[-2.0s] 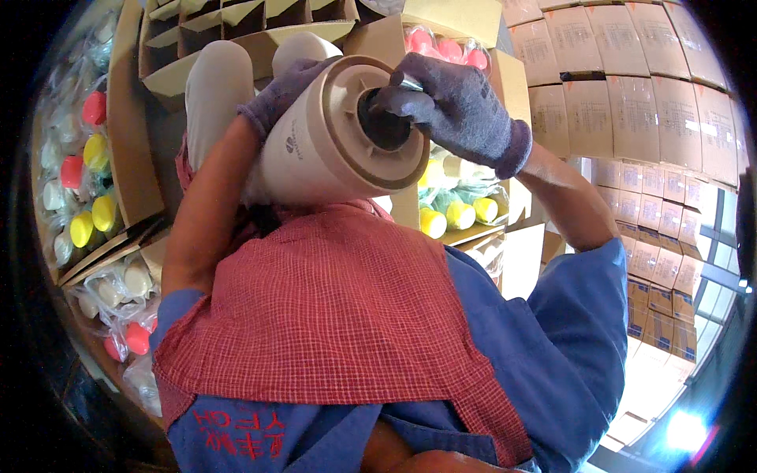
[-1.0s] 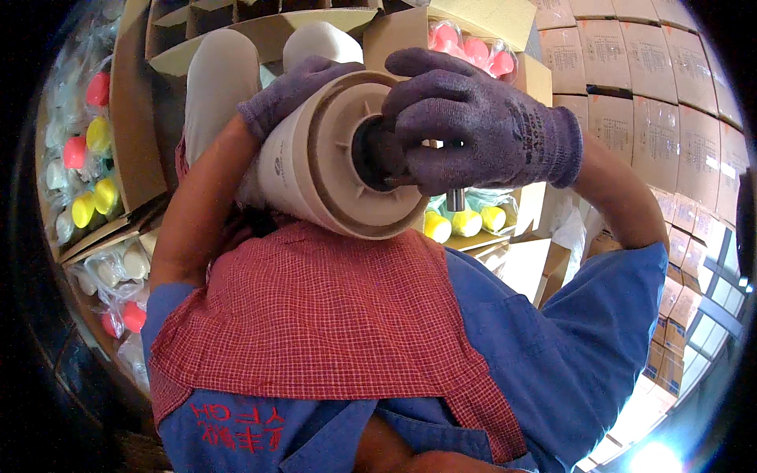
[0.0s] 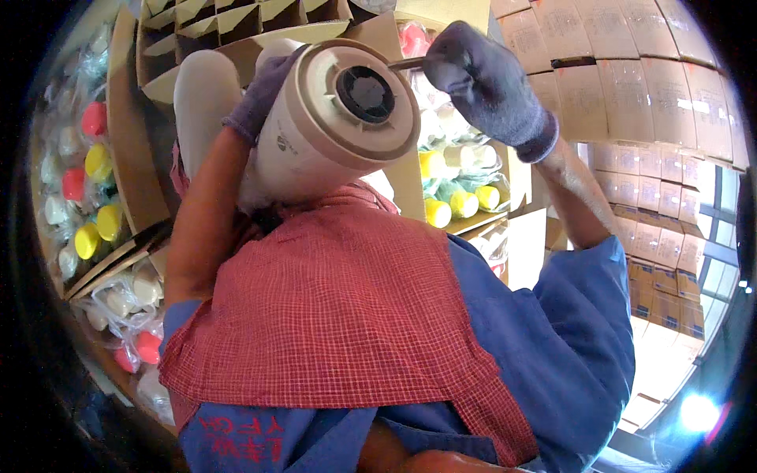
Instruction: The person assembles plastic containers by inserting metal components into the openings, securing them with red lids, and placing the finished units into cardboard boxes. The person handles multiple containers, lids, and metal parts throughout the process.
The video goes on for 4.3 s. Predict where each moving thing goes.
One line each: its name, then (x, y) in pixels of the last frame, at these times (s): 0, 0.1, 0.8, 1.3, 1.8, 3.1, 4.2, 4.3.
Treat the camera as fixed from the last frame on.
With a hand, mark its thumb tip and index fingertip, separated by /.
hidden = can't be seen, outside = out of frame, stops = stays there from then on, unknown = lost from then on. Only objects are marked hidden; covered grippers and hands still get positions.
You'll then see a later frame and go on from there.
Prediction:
beige thermos jug: (331, 124) (334, 124) (338, 149) (338, 129) (337, 127) (341, 132) (288, 71) (288, 82)
metal pronged wrench: (412, 64) (435, 104) (422, 145) (410, 69) (443, 103) (399, 76) outside outside
left hand: (311, 49)/(330, 59) (309, 53)/(330, 59) (329, 88)/(341, 67) (305, 50)/(310, 72) (319, 56)/(328, 71) (298, 55)/(299, 85) (253, 25)/(245, 17) (245, 45)/(232, 32)
right hand: (427, 80)/(421, 69) (428, 100)/(416, 80) (410, 121)/(379, 112) (408, 69)/(402, 67) (428, 107)/(409, 101) (389, 87)/(395, 78) outside outside

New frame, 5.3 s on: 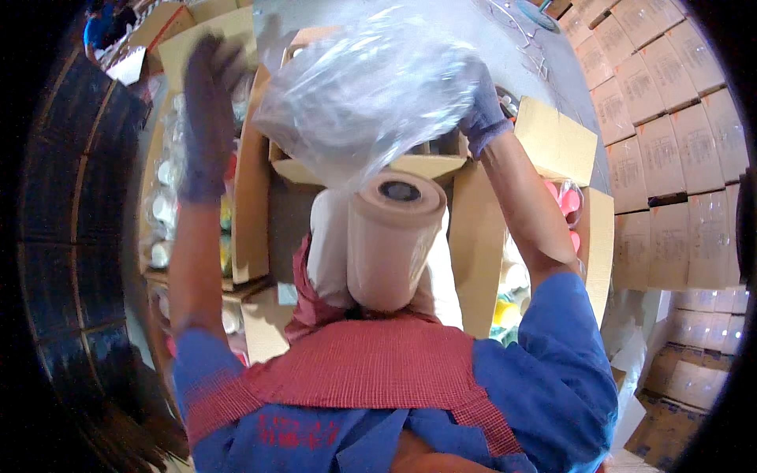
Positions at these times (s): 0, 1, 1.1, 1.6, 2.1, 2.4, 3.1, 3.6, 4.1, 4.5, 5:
beige thermos jug: (394, 240) (411, 229) (395, 239) (375, 272) (421, 248) (541, 281) (508, 331) (550, 237) (517, 183) stops
clear plastic bag: (364, 101) (414, 184) (412, 176) (382, 211) (429, 221) (526, 279) (493, 312) (543, 236) (518, 190) stops
pink thermos jug body: (514, 189) (514, 189) (514, 189) (514, 189) (514, 189) (514, 189) (480, 189) (432, 103) (334, 169) (392, 264) (381, 265)
clear plastic bag: (512, 180) (512, 180) (512, 180) (512, 180) (512, 180) (512, 180) (475, 186) (439, 107) (358, 145) (395, 225) (347, 257)
red ring base lid: hidden hidden hidden hidden hidden hidden hidden (500, 135) (389, 149) (390, 211) (408, 209)
red thermos cup cap: (517, 181) (517, 181) (517, 181) (517, 181) (517, 181) (517, 181) (487, 184) hidden hidden hidden hidden
left hand: (218, 62)/(219, 32) (331, 270)/(335, 264) (325, 277)/(329, 265) (362, 300)/(336, 251) (400, 258)/(401, 234) (515, 204)/(520, 186) (510, 214)/(512, 211) (446, 90)/(446, 90) (343, 186)/(346, 184) (351, 231)/(341, 176) (324, 226)/(321, 200)
right hand: (426, 57)/(412, 52) (447, 222)/(442, 224) (439, 250)/(437, 252) (408, 258)/(405, 244) (456, 299)/(464, 284) (521, 313)/(536, 302) (482, 381)/(492, 374) (551, 265)/(557, 252) (534, 219)/(551, 188) (428, 226)/(424, 208) (425, 216)/(417, 193)

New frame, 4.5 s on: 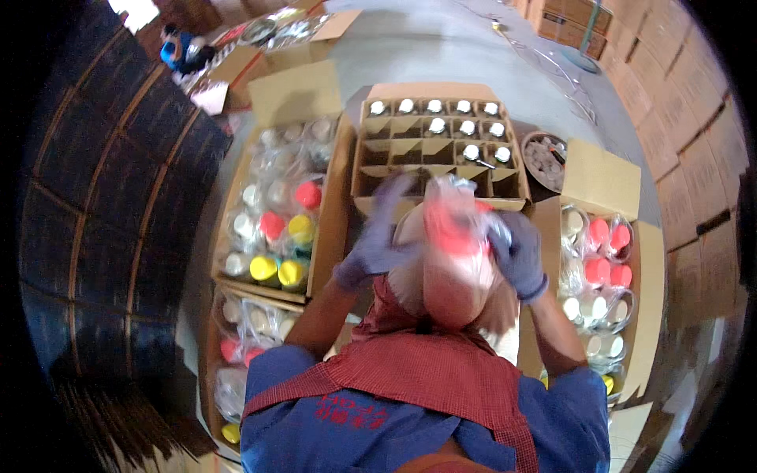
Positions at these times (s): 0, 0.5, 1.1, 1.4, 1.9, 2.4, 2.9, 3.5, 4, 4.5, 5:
pink thermos jug body: (455, 270) (444, 274) (440, 233) (446, 227) (443, 260) (466, 276) (479, 287) (454, 257) (445, 252) (457, 245) (472, 217)
clear plastic bag: (459, 242) (416, 273) (396, 287) (396, 287) (396, 287) (396, 287) (396, 287) (396, 287) (396, 287) hidden hidden
red ring base lid: (455, 222) (470, 226) (466, 208) (452, 198) (452, 207) (489, 228) (516, 258) (471, 209) (454, 207) (464, 209) (472, 179)
left hand: (424, 238)/(419, 194) (402, 237)/(400, 219) (460, 195)/(466, 172) (419, 153)/(434, 151) (419, 190)/(419, 170) (450, 278)/(434, 235) (472, 300)/(456, 256) (422, 212)/(426, 192) (417, 193)/(433, 192) (426, 195)/(440, 198) (465, 180)/(475, 143)
right hand: (485, 233)/(482, 220) (482, 225)/(476, 210) (481, 189)/(466, 200) (485, 175)/(470, 177) (487, 222)/(487, 201) (539, 192)/(513, 182) (488, 186)/(485, 157) (520, 180)/(512, 162) (489, 184)/(479, 170) (484, 180)/(478, 167) (490, 174)/(482, 167)

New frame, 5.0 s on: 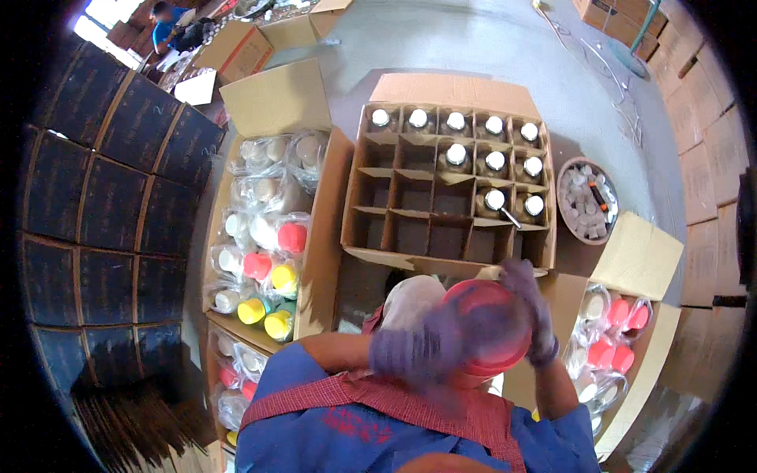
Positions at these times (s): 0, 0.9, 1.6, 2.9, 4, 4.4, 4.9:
pink thermos jug body: (473, 361) (466, 363) (469, 341) (433, 353) (439, 362) (439, 362) (471, 382)
red ring base lid: (486, 325) (478, 313) (493, 274) (480, 276) hidden hidden (493, 247)
silver glass thermos liner: (455, 160) (455, 160) (455, 160) (455, 160) (480, 222) (509, 300) (475, 356)
left hand: (462, 386)/(499, 327) (461, 347)/(502, 270) (486, 319)/(532, 242) (501, 287)/(530, 240) (452, 228)/(466, 158) (411, 362)/(413, 298) (397, 433)/(398, 410)
right hand: (515, 307)/(508, 282) (515, 332)/(493, 311) (537, 247)/(510, 255) (523, 242)/(505, 252) (540, 237)/(507, 208) (599, 309)/(581, 274) (534, 373)/(538, 342)

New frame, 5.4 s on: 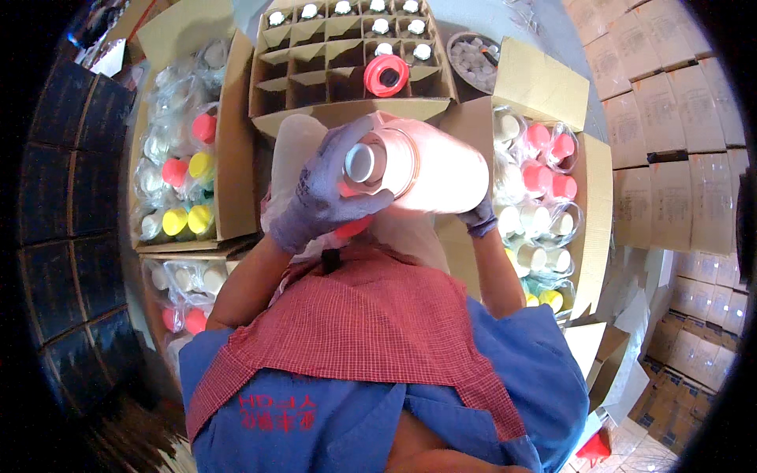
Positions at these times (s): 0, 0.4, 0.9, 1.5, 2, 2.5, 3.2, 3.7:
pink thermos jug body: (432, 169) (437, 166) (432, 167) (434, 184) (343, 193) (365, 175) (363, 185) (363, 185)
red ring base lid: (386, 76) (386, 76) (386, 76) (386, 76) (386, 76) (388, 87) (358, 6) (372, 23)
silver glass thermos liner: (364, 163) (391, 150) (390, 153) (359, 157) (320, 164) (356, 139) (357, 151) (357, 151)
red thermos cup cap: (352, 226) (352, 226) (352, 226) (329, 194) hidden hidden hidden hidden
left hand: (385, 200)/(368, 122) (418, 181)/(411, 94) (381, 179)/(373, 110) (330, 216)/(306, 183) (281, 151)/(292, 140) (318, 108)/(337, 106) outside (359, 67)/(368, 8)
right hand: (469, 173)/(453, 155) (442, 192)/(452, 155) (486, 178)/(466, 160) (488, 216)/(492, 195) (326, 155)/(328, 124) (387, 102)/(390, 86) (364, 23)/outside (379, 29)/(374, 3)

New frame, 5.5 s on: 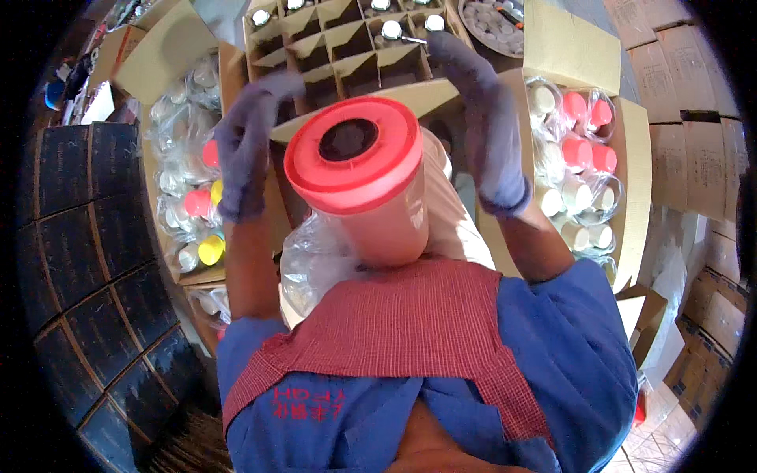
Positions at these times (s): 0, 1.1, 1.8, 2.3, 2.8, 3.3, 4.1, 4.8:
pink thermos jug body: (373, 207) (391, 262) (370, 219) (367, 210) (371, 220) (378, 233) (380, 213) (372, 221)
red ring base lid: (351, 147) (371, 235) (340, 145) (344, 134) (344, 146) (346, 183) (363, 130) (355, 153)
left hand: (274, 112)/(287, 79) (354, 238)/(368, 221) (263, 155)/(256, 107) (305, 157)/(304, 123) (318, 168)/(322, 134) (329, 173)/(329, 155) (343, 166)/(346, 122) (326, 162)/(335, 139)
right hand: (423, 105)/(405, 73) (400, 171)/(376, 177) (446, 55)/(406, 65) (412, 76)/(386, 84) (418, 85)/(383, 90) (371, 119)/(347, 124) (364, 95)/(345, 84) (385, 91)/(364, 97)

